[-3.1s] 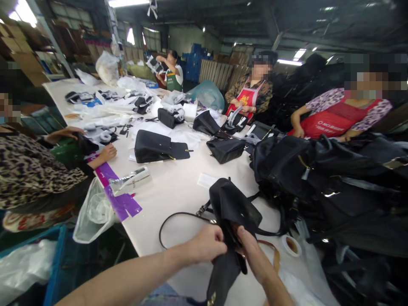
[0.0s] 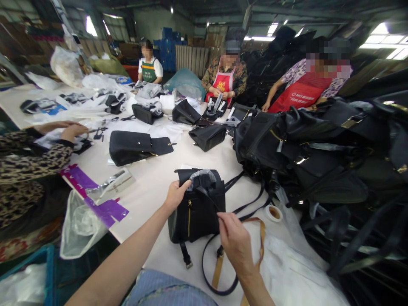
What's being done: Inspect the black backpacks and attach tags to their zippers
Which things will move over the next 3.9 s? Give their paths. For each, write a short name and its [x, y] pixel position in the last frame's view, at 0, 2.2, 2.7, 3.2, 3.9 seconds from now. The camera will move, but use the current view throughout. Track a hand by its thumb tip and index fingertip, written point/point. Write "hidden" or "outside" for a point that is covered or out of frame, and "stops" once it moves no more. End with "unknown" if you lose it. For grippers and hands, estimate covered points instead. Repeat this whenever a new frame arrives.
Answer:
black backpack with gold zippers: [198, 207] [200, 210] [200, 212] [189, 215] [189, 212]
small translucent plastic tag: hidden hidden outside [201, 260] [182, 216]
left hand: [191, 181]/[190, 187] [198, 206]/[192, 208] [197, 205]/[191, 206] [189, 206]/[182, 209] [180, 215]/[179, 220]

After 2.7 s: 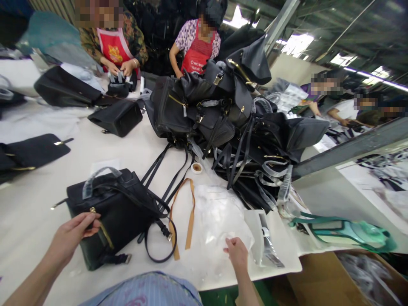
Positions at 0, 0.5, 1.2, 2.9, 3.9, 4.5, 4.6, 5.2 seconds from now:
black backpack with gold zippers: [112, 216] [99, 227] [100, 224] [110, 215] [114, 215] [112, 213] stops
small translucent plastic tag: [224, 248] [118, 266] [91, 234] [100, 233] [102, 233] [99, 233] stops
left hand: [99, 213]/[97, 216] [94, 218]/[85, 228] [89, 234]/[87, 242] [98, 228]/[90, 226] [97, 230]/[94, 225] stops
right hand: [227, 236]/[226, 242] [125, 257]/[132, 258] [79, 223]/[91, 225] [92, 222]/[101, 221] [94, 221]/[103, 218] [92, 221]/[102, 216] [92, 219]/[103, 216] [90, 221]/[104, 219]

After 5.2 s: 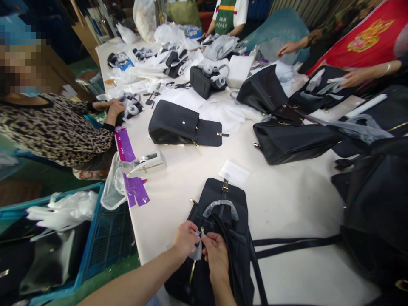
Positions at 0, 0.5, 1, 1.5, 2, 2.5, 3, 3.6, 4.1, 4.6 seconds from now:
small translucent plastic tag: [196, 248] [195, 247] [198, 240] [198, 242] [197, 243] [196, 246] [200, 238] [200, 236] [198, 239] [195, 242]
left hand: [198, 240]/[198, 233] [194, 235]/[200, 231] [196, 234]/[198, 228] [206, 232]/[202, 243] [201, 247]/[200, 246] [198, 236]/[198, 238] [196, 240]/[201, 241] [196, 236]/[200, 239] [197, 241]/[201, 244] [198, 232]/[201, 241]

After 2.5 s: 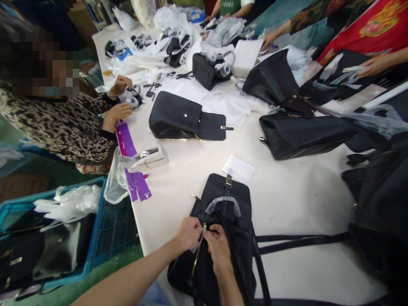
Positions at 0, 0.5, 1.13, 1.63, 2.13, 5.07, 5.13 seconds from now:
black backpack with gold zippers: [218, 240] [218, 239] [217, 240] [219, 241] [218, 242] outside outside
small translucent plastic tag: [198, 241] [202, 233] [202, 232] [200, 234] [197, 237] outside outside
left hand: [199, 231]/[200, 234] [198, 235]/[203, 236] [198, 231]/[201, 234] [199, 236]/[203, 239] [200, 227]/[203, 236] outside/[213, 299] outside/[215, 299]
right hand: [204, 229]/[210, 229] [203, 227]/[209, 231] [206, 224]/[207, 228] [207, 223]/[207, 229] [204, 224]/[208, 228] [206, 303]/[215, 304] [207, 303]/[216, 305]

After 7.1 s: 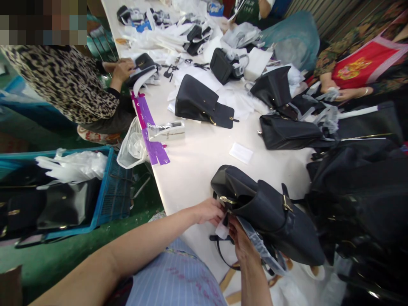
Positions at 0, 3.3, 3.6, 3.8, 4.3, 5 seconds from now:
black backpack with gold zippers: [268, 214] hidden [272, 190] [261, 188] [262, 191] [263, 192]
small translucent plastic tag: [222, 229] hidden hidden hidden [244, 212] [246, 215]

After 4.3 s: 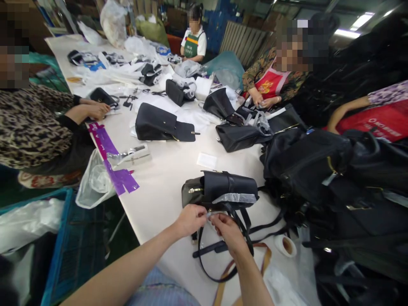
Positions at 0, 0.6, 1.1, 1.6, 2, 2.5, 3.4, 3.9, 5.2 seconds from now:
black backpack with gold zippers: [221, 192] [220, 193] [220, 193] [220, 193] [219, 192] [220, 195] [222, 197] [221, 196] [222, 201]
small translucent plastic tag: [210, 217] [211, 219] [210, 219] [208, 222] [207, 220] [205, 233] [206, 230] [203, 234] [208, 245]
left hand: [205, 218]/[205, 225] [205, 219]/[206, 226] [204, 221]/[204, 228] [204, 220]/[205, 228] [205, 223]/[207, 224] [199, 225]/[202, 227] [206, 225]/[207, 227] [209, 223]/[207, 224] [214, 231]/[207, 232]
right hand: [210, 215]/[213, 225] [216, 221]/[216, 214] [210, 218]/[216, 221] [209, 217]/[213, 225] [208, 216]/[208, 218] [208, 219]/[209, 222] [207, 222]/[208, 226] [207, 222]/[206, 223] [209, 225]/[204, 225]

